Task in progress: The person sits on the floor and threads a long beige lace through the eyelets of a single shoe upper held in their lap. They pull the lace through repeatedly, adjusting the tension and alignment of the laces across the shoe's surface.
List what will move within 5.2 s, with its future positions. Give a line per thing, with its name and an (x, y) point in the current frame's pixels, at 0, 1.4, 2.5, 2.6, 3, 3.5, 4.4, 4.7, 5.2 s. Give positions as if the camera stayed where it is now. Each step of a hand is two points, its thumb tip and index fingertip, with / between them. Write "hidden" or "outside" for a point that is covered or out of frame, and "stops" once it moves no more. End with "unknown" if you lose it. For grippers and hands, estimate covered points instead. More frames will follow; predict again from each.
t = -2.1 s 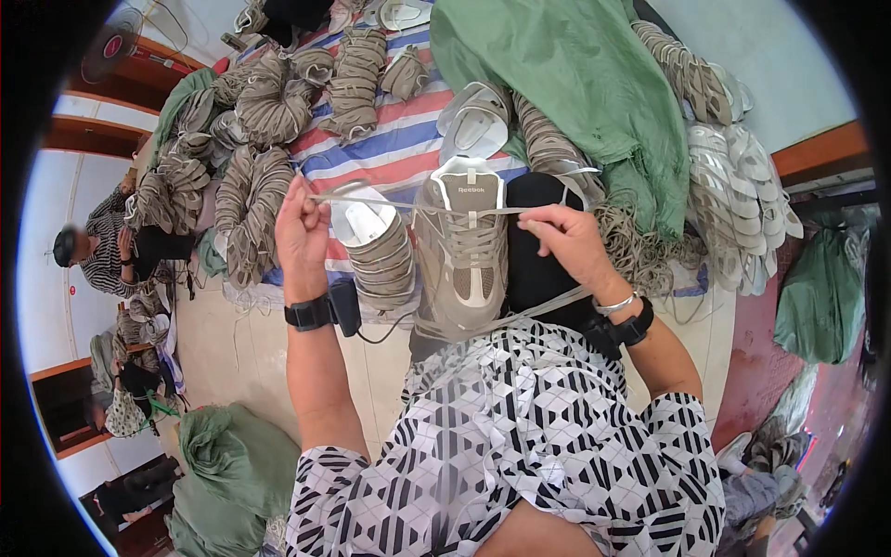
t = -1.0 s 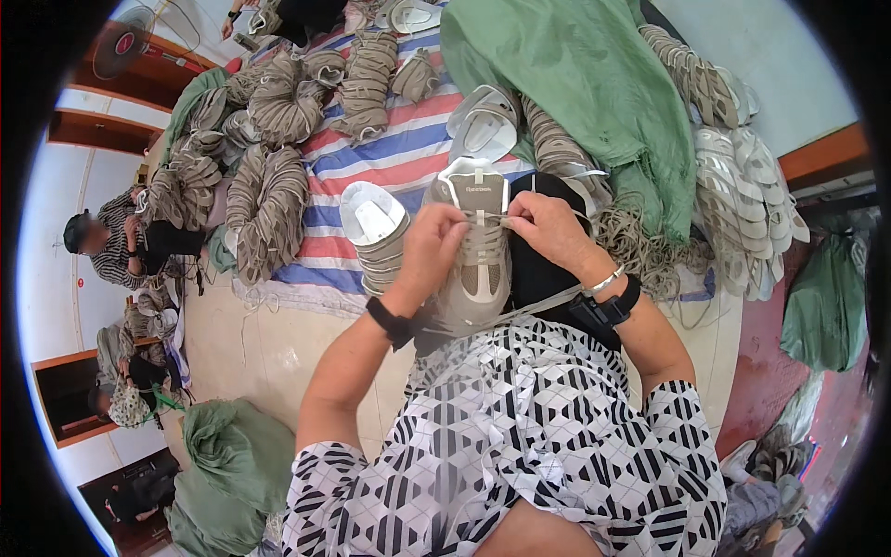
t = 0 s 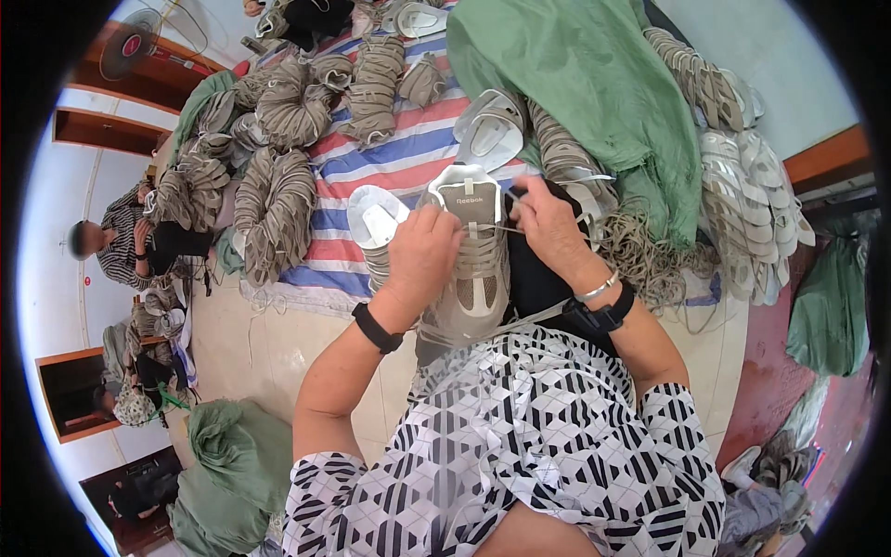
left hand: (458, 235)/(453, 227) (464, 220)/(453, 218) (417, 211)/(423, 193) (413, 205)/(414, 187) (390, 222)/(405, 217) (410, 224)/(419, 216) (438, 226)/(426, 227) (429, 239)/(443, 211) (443, 233)/(450, 219)
right hand: (515, 206)/(513, 194) (504, 272)/(502, 260) (566, 180)/(558, 183) (515, 195)/(510, 198) (517, 215)/(514, 214) (509, 221)/(512, 218) (498, 228)/(503, 226) (494, 226)/(495, 221) (505, 221)/(508, 217)

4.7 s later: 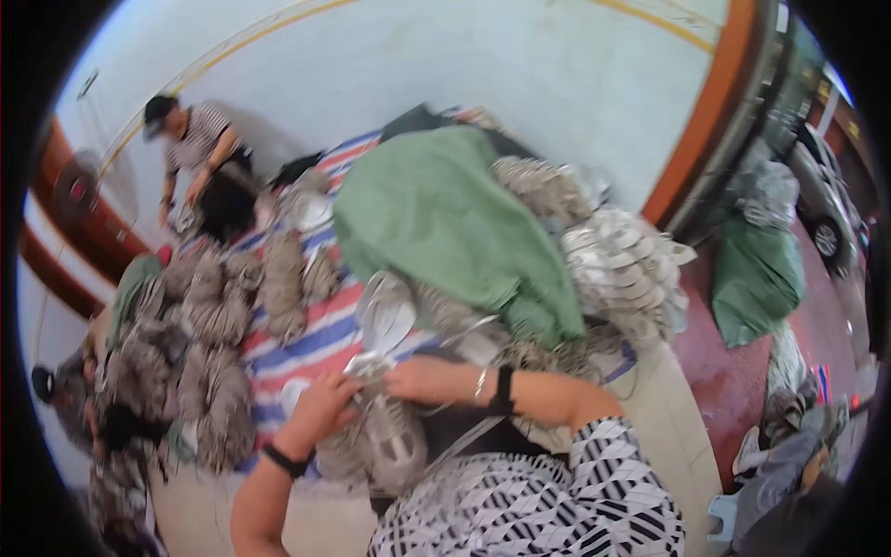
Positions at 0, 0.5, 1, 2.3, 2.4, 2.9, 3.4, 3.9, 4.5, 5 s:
long beige shoelace: (386, 409) (393, 408) (411, 398) (388, 415) (390, 414) (391, 401) (395, 397) (394, 396) (414, 379) (407, 380)
left hand: (353, 417)/(358, 393) (363, 411)/(364, 398) (400, 400)/(397, 388) (359, 410)/(350, 398) (356, 410)/(349, 396) (380, 403)/(369, 394) (386, 404)/(373, 394) (375, 394)/(368, 386) (362, 392)/(357, 379) (411, 373)/(419, 361)
right hand: (401, 395)/(400, 391) (410, 388)/(412, 384) (399, 346)/(405, 343) (376, 402)/(376, 403) (376, 404)/(375, 407) (385, 338)/(386, 344) (396, 284)/(386, 285) (438, 263)/(428, 265) (605, 167)/(603, 157) (628, 143)/(601, 133)

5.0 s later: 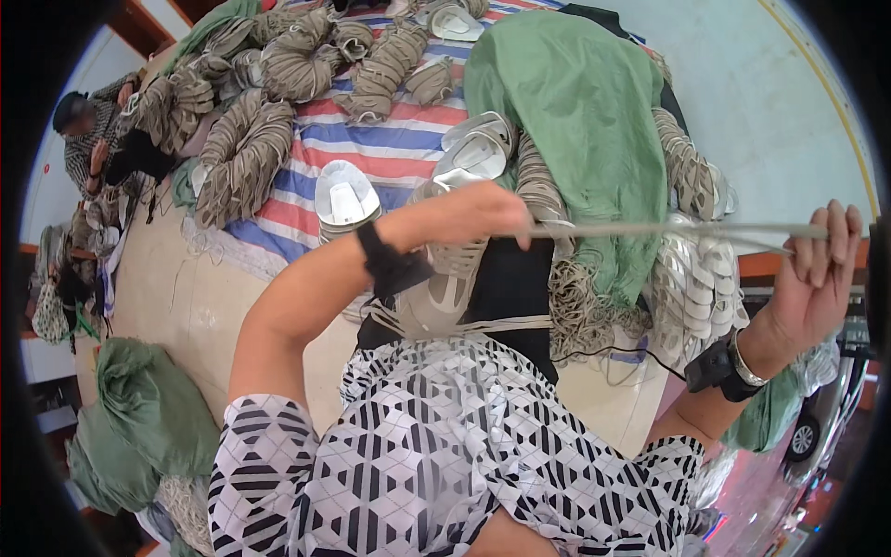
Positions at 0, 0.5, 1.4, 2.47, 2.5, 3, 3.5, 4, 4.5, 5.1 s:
long beige shoelace: (536, 231) (452, 235) (453, 241) (453, 241) (453, 239) (451, 237) (442, 234) (457, 228) (456, 232) (454, 239)
left hand: (521, 226)/(529, 218) (237, 168)/(238, 171) (421, 228)/(425, 240) (435, 222)/(456, 206) (432, 225)/(453, 209) (482, 189)/(465, 185) (529, 186)/(515, 207) (387, 148)/(399, 156) (317, 146)/(327, 145) (427, 225)/(424, 217)
right hand: (854, 240)/(851, 216) (667, 277)/(664, 270) (487, 235)/(489, 233) (499, 234)/(493, 229) (498, 236)/(493, 232) (481, 199)/(484, 200) (536, 159)/(516, 176) (612, 209)/(601, 216) (506, 233)/(508, 235) (492, 229)/(496, 228)

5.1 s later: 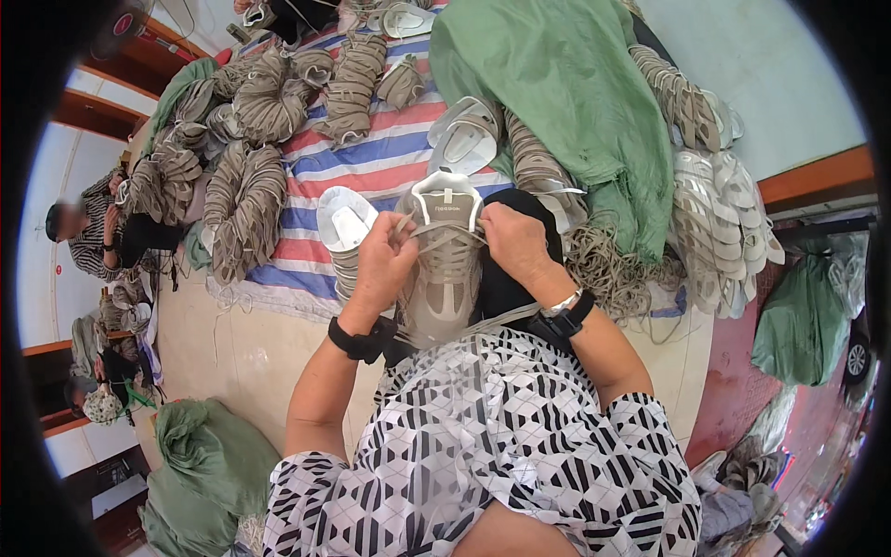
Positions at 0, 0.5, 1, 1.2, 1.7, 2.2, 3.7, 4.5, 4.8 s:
beige sneaker upper with white trim: (443, 260) (436, 261) (440, 259) (439, 259) (438, 260) (438, 262) (434, 262) (397, 275) (405, 273)
long beige shoelace: (448, 242) (443, 239) (447, 239) (445, 239) (448, 238) (442, 243) (439, 237) (398, 247) (407, 247)
left hand: (417, 237)/(413, 229) (306, 183)/(310, 170) (398, 214)/(405, 216) (409, 220)/(411, 227) (414, 222)/(415, 234) (410, 218)/(410, 231) (398, 222)/(405, 235) (330, 222)/(352, 246) (371, 235)/(370, 254)
right hand: (485, 222)/(490, 220) (484, 224)/(480, 208) (474, 218)/(469, 214) (472, 214)/(476, 214) (457, 192)/(457, 188) (440, 223)/(429, 213) (478, 215)/(489, 218) (447, 230)/(436, 225) (451, 235)/(439, 223)

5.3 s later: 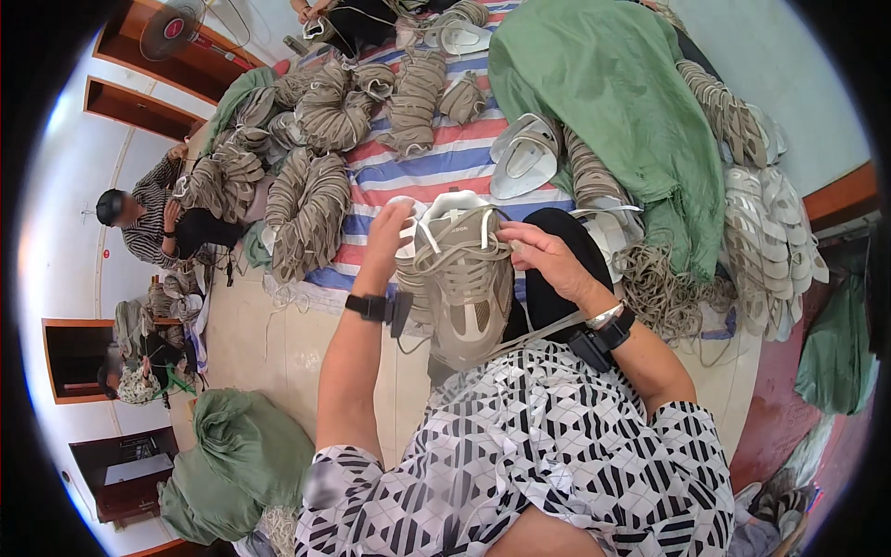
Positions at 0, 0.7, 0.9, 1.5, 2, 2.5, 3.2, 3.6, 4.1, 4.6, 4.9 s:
beige sneaker upper with white trim: (464, 283) (409, 275) (439, 273) hidden hidden hidden hidden hidden hidden hidden hidden
long beige shoelace: (462, 258) (380, 254) (412, 257) hidden hidden hidden hidden hidden hidden hidden hidden
beige sneaker upper with white trim: hidden (477, 291) (500, 271) (488, 256) (499, 269) (515, 270) (512, 263) stops
long beige shoelace: hidden hidden hidden hidden hidden hidden (534, 360) (557, 340) (569, 309) (568, 274) (522, 287)
left hand: (402, 204)/(417, 213) (378, 222)/(402, 215) (382, 224)/(400, 213) (463, 213)/(473, 211) (500, 251)/(466, 204) (504, 237)/(486, 200) (471, 382)/(476, 377) (539, 340)/(555, 320) (552, 316)/(560, 316) (484, 292)/(484, 303) (527, 302)/(515, 314)
right hand: (516, 248)/(502, 234) (510, 224)/(503, 215) (468, 227)/(464, 223) (525, 185)/(517, 182) (503, 189)/(500, 176) (540, 230)/(548, 214) (569, 372)/(568, 374) (557, 347)/(563, 344) (587, 301)/(606, 317) (669, 242)/(672, 236) (525, 299)/(518, 300)

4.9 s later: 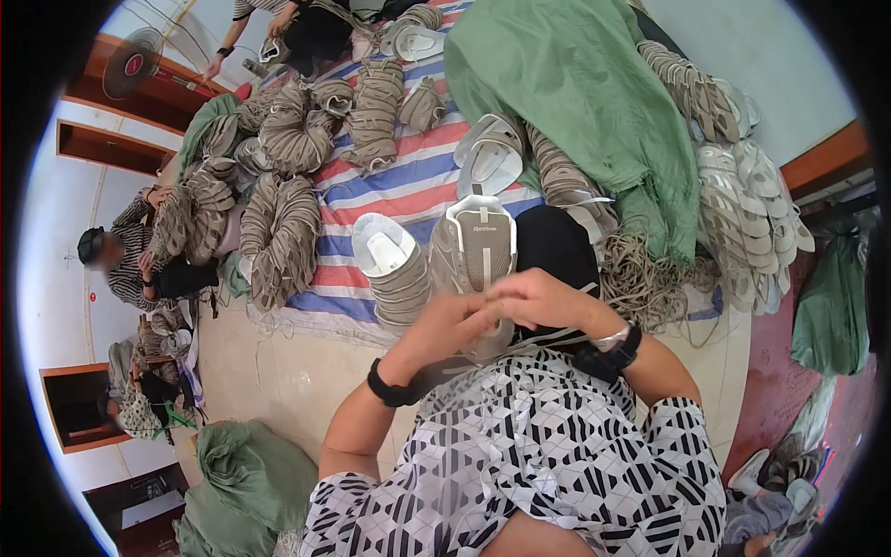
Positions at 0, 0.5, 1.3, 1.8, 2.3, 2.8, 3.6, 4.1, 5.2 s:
beige sneaker upper with white trim: (476, 267) (484, 276) (484, 280) (484, 280) (493, 280) (492, 276) (497, 275) (491, 275) (478, 280)
long beige shoelace: (490, 301) (490, 296) (500, 286) (496, 291) (502, 287) (498, 294) (497, 294) (494, 292) (481, 292)
left hand: (496, 315)/(487, 328) (469, 217)/(465, 199) (479, 292)/(441, 240) (480, 299)/(458, 256) (483, 305)/(456, 262) (477, 283)/(452, 266) (480, 288)/(455, 267) (473, 297)/(460, 268) (261, 277)/(265, 276)
right hand: (493, 313)/(488, 314) (525, 228)/(522, 232) (477, 240)/(478, 237) (464, 235)/(466, 235) (481, 258)/(485, 259) (510, 289)/(514, 286) (511, 287)/(513, 287) (506, 289)/(507, 288) (715, 227)/(700, 213)

